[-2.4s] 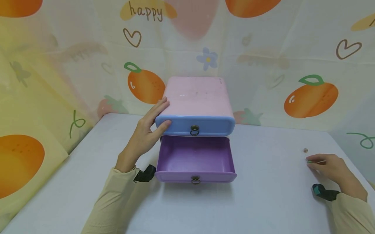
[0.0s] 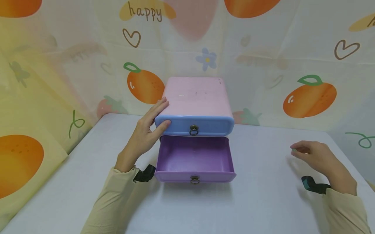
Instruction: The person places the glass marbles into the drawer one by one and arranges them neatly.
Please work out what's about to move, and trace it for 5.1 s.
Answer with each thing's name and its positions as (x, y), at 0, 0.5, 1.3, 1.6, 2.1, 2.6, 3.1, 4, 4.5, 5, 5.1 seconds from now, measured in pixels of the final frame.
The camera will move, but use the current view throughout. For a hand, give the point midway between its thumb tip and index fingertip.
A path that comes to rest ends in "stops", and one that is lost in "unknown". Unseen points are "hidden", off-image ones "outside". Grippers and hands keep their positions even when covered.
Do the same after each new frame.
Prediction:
green glass marble: (290, 149) (284, 145) (275, 143) (272, 143) (265, 142) (254, 144) (247, 145) (231, 151) (219, 148) (211, 150) (211, 151)
right hand: (286, 151) (277, 146) (269, 145) (266, 146) (258, 144) (249, 146) (242, 147) (226, 153) (214, 151) (207, 152) (206, 153)

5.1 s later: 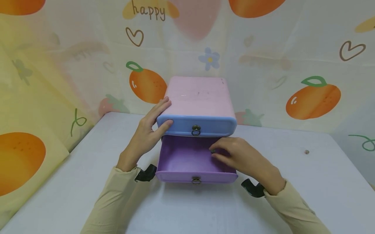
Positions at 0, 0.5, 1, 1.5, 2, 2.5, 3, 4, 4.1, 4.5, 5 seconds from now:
green glass marble: (213, 151) (212, 154) (210, 155) (209, 159) hidden hidden hidden hidden hidden hidden hidden
right hand: (208, 154) (207, 156) (206, 157) (206, 157) (209, 155) (218, 151) (230, 151) (247, 146) (250, 144) (258, 141) (264, 139)

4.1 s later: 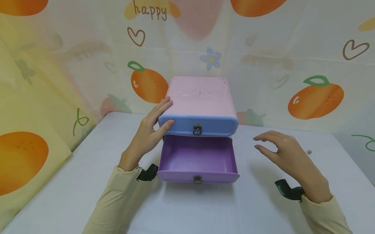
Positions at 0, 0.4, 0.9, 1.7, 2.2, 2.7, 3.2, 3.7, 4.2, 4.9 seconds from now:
right hand: (252, 144) (259, 141) (266, 139) (274, 140) (279, 141) (285, 143) (292, 147) (296, 148) (300, 150) (301, 155)

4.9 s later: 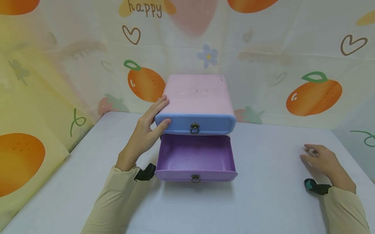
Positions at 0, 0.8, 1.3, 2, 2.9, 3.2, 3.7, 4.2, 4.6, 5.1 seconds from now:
amber glass marble: (307, 150) (303, 154) (300, 151) (297, 148) (291, 143) (288, 142) (285, 141) (281, 138) (277, 137) (269, 136)
right hand: (299, 152) (298, 155) (295, 152) (290, 149) (283, 144) (281, 142) (278, 141) (275, 139) (272, 138) (263, 138)

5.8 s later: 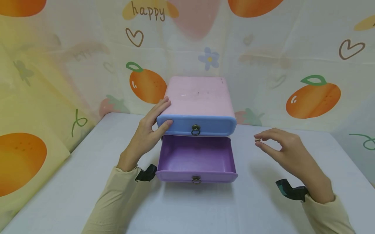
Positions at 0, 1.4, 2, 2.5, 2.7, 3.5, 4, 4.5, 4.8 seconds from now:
amber glass marble: (257, 140) (232, 151) (222, 155) (220, 157) (221, 158) (211, 170) hidden hidden hidden
right hand: (253, 143) (228, 153) (218, 157) (216, 159) (216, 160) (215, 160) (212, 164) (207, 180) (203, 187)

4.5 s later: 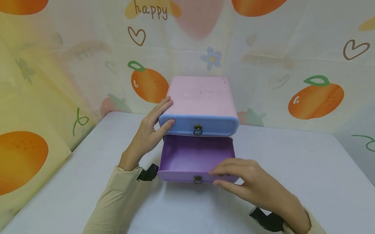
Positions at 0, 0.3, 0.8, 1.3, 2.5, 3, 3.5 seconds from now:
purple plastic drawer: (198, 161) (198, 161) (198, 161) (199, 161) (199, 157) (199, 154) (198, 149)
right hand: (209, 180) (206, 188) (202, 191) (198, 191) (197, 178) (198, 172) (200, 165)

